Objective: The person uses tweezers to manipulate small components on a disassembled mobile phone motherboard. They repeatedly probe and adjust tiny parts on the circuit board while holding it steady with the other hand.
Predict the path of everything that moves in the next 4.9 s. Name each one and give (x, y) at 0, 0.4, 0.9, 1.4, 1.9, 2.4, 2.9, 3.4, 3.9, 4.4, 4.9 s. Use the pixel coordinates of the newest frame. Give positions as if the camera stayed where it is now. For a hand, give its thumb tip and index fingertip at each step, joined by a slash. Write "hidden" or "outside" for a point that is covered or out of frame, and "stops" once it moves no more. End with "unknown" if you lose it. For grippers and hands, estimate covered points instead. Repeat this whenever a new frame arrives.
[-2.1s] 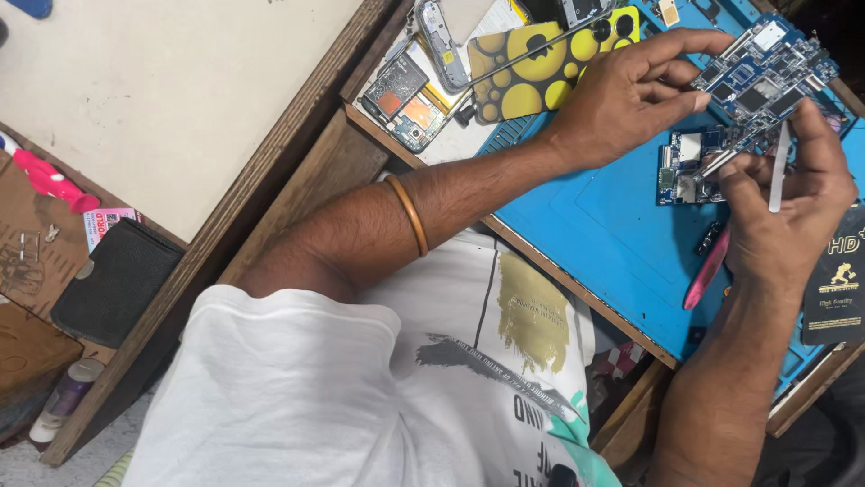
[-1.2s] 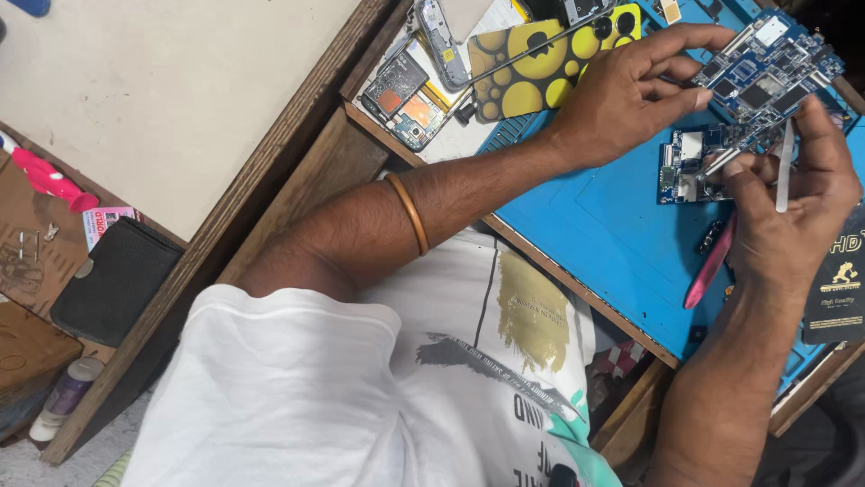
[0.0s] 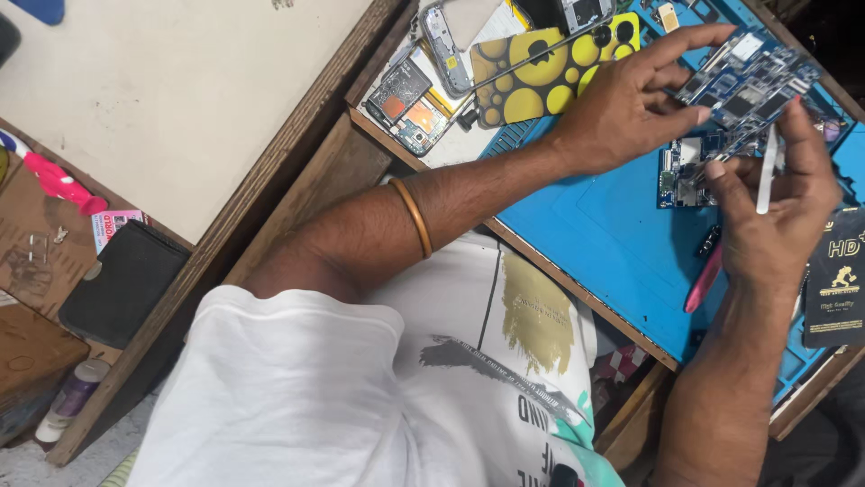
blue circuit board with long connector arm: (747, 89) (722, 90) (716, 66) (716, 80) (686, 91) (678, 72) (779, 37) (784, 139) (762, 136) (751, 140) (727, 153)
metal tweezers: (768, 168) (751, 169) (752, 200) (744, 205) (757, 209) (781, 197) (748, 225) (826, 225) (835, 226) (805, 233) (774, 239)
left hand: (705, 120)/(729, 22) (703, 124)/(730, 30) (705, 94)/(698, 13) (727, 129)/(725, 46) (709, 147)/(750, 71) (709, 121)/(726, 57) (699, 105)/(712, 40) (693, 147)/(739, 91) (702, 63)/(732, 99) (720, 103)/(738, 61) (704, 84)/(714, 80)
right hand: (709, 162)/(778, 96) (702, 169)/(760, 107) (716, 156)/(725, 142) (696, 169)/(702, 169) (707, 165)/(707, 164) (763, 164)/(780, 152) (731, 172)/(730, 165) (794, 166)/(819, 155) (794, 165)/(792, 175) (783, 177)/(789, 182) (755, 176)/(763, 195)

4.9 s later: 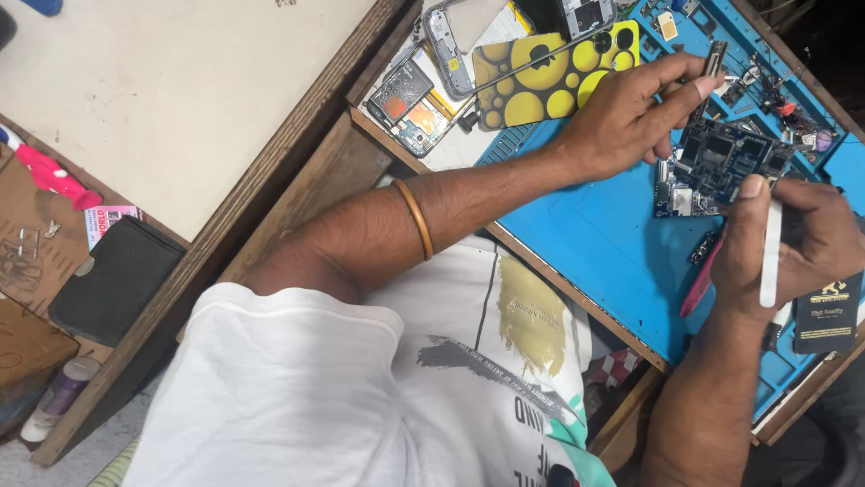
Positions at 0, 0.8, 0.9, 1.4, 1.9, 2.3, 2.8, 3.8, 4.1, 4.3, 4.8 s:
blue circuit board with long connector arm: (727, 160) (767, 151) (776, 147) (766, 134) (762, 129) (751, 146) (734, 150) (749, 134) (755, 120) (759, 121) (750, 127)
metal tweezers: (772, 246) (842, 254) (851, 255) (849, 246) (789, 216) (769, 176) (770, 179) (835, 224) (827, 213) (831, 212) (810, 219)
left hand: (707, 91)/(716, 87) (721, 115)/(732, 92) (724, 130)/(735, 125) (715, 120)/(713, 111) (712, 119)/(695, 123) (717, 128)/(701, 135) (712, 131)/(702, 137) (715, 105)/(711, 111) (715, 89)/(707, 98) (716, 93)/(720, 92) (717, 96)/(729, 55)
right hand: (755, 184)/(762, 202) (818, 183)/(804, 185) (822, 182)/(803, 184) (823, 185)/(802, 187) (730, 175)/(835, 138) (712, 189)/(787, 136) (710, 181)/(774, 136) (844, 168)/(851, 138) (806, 162)/(816, 146) (798, 173)/(820, 149) (778, 188)/(801, 165)

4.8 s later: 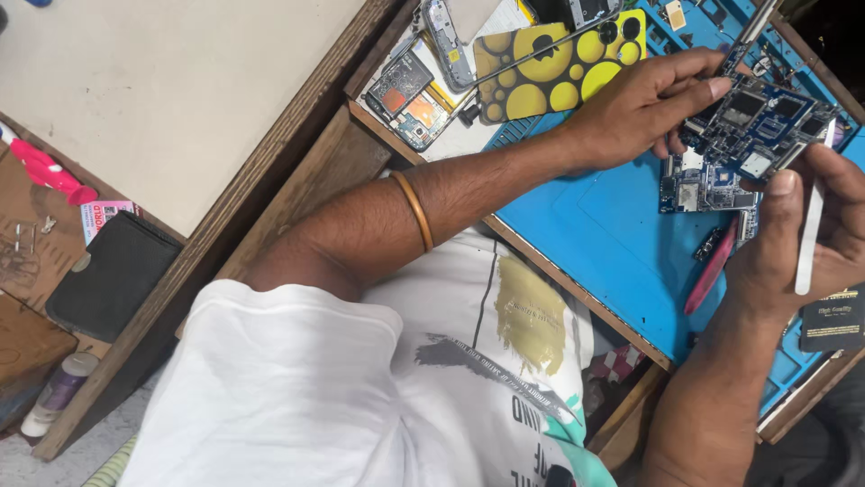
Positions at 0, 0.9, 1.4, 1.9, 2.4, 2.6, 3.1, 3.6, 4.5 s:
blue circuit board with long connector arm: (754, 123) (751, 138) (762, 146) (770, 148) (780, 141) (777, 138) (682, 182) (668, 184) (661, 188)
metal tweezers: (814, 216) (814, 217) (830, 221) (838, 227) (863, 223) (856, 215) (855, 207) (815, 205) (829, 213)
left hand: (721, 91)/(733, 49) (720, 82)/(732, 93) (726, 78)/(721, 112) (727, 82)/(721, 113) (719, 98)/(717, 124) (719, 94)/(723, 111) (715, 123)/(736, 134) (711, 123)/(748, 113) (722, 137)/(724, 138)
right hand: (781, 185)/(805, 161) (791, 188)/(810, 169) (812, 189)/(826, 173) (836, 192)/(842, 168) (852, 183)/(850, 148) (841, 183)/(842, 156) (860, 190)/(834, 166) (786, 177)/(791, 170) (785, 174)/(787, 171)

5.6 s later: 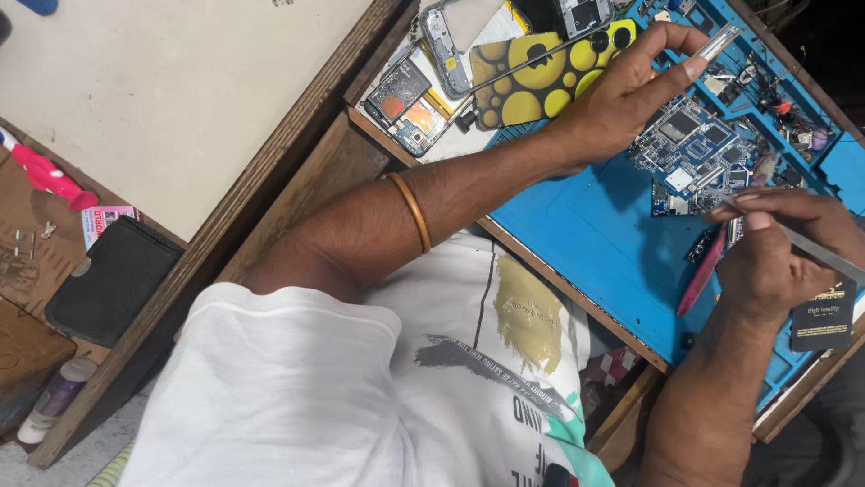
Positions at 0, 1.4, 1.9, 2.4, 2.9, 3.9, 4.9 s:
blue circuit board with long connector arm: (683, 142) (680, 155) (677, 148) (679, 151) (676, 157) (708, 146) (702, 152)
metal tweezers: (797, 239) (806, 242) (797, 235) (794, 233) (783, 234) (721, 252) (709, 238)
left hand: (696, 70)/(710, 54) (703, 87)/(712, 75) (701, 78)/(715, 61) (704, 83)/(718, 67) (706, 85)/(713, 71) (710, 92)/(702, 51) (703, 100)/(703, 57)
right hand: (764, 209)/(760, 207) (770, 217)/(760, 215) (778, 225)/(763, 220) (774, 217)/(762, 208) (757, 205)/(743, 211) (679, 200)/(680, 190) (668, 190)/(675, 189)

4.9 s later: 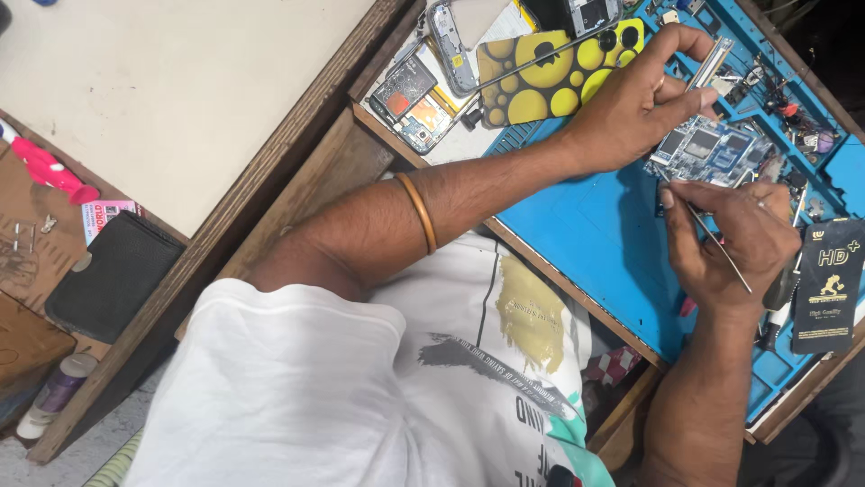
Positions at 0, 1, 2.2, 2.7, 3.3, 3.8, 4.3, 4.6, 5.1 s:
blue circuit board with long connector arm: (708, 153) (670, 194) (660, 201) (659, 202) (656, 203) (660, 199) (663, 199) (654, 209) (656, 206)
metal tweezers: (714, 239) (781, 220) (793, 218) (820, 220) (816, 217) (800, 214) (802, 215) (854, 216) (822, 226)
left hand: (709, 100)/(710, 57) (724, 139)/(739, 126) (722, 147)/(735, 140) (719, 150)/(729, 144) (718, 153)/(731, 143) (715, 141)/(723, 139) (719, 139)/(731, 133) (715, 159)/(724, 154) (727, 168)/(716, 159)
right hand: (673, 191)/(680, 190) (751, 185)/(761, 177) (761, 182)/(775, 188) (775, 183)/(782, 183) (783, 180)/(787, 180) (756, 184)/(773, 176) (749, 172)/(758, 180) (835, 174)/(817, 172) (789, 186)/(777, 193)

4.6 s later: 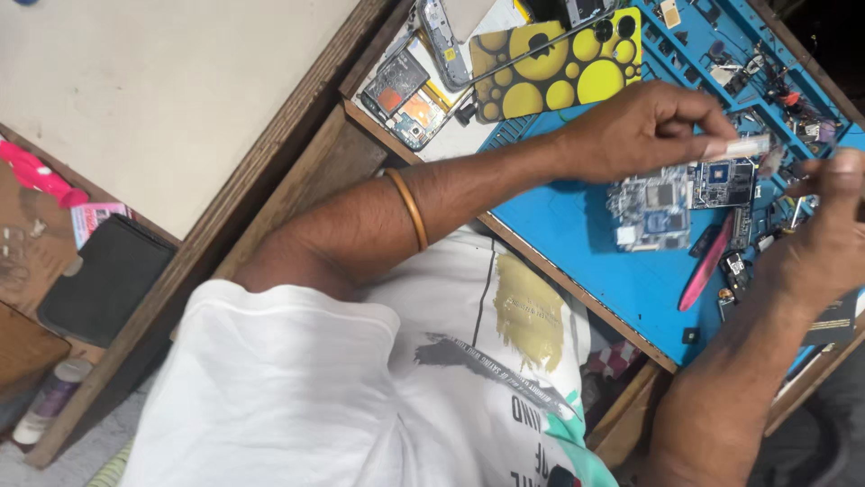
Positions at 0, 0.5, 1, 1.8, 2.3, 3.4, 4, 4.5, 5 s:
blue circuit board with long connector arm: (654, 206) (657, 203) (766, 67) (755, 51) (730, 33) (715, 43) (727, 39) (723, 37) (722, 23)
metal tweezers: (858, 211) (826, 221) (849, 250) (767, 227) (799, 230) (741, 232) stops
left hand: (717, 154)/(725, 149) (729, 163)/(717, 154) (723, 101)/(731, 47) (722, 144)/(736, 124) (724, 112)/(735, 103) (713, 116)/(724, 107) (716, 117)/(727, 109) (718, 114)/(727, 107) (715, 97)/(730, 80)
right hand: (839, 168)/(821, 166) (792, 181)/(780, 188) (821, 184)/(804, 182) (699, 174)/(699, 176) (776, 175)/(788, 154) (722, 166)/(723, 170) (724, 164)/(727, 171) (729, 163)/(728, 169) (718, 167)/(722, 169)

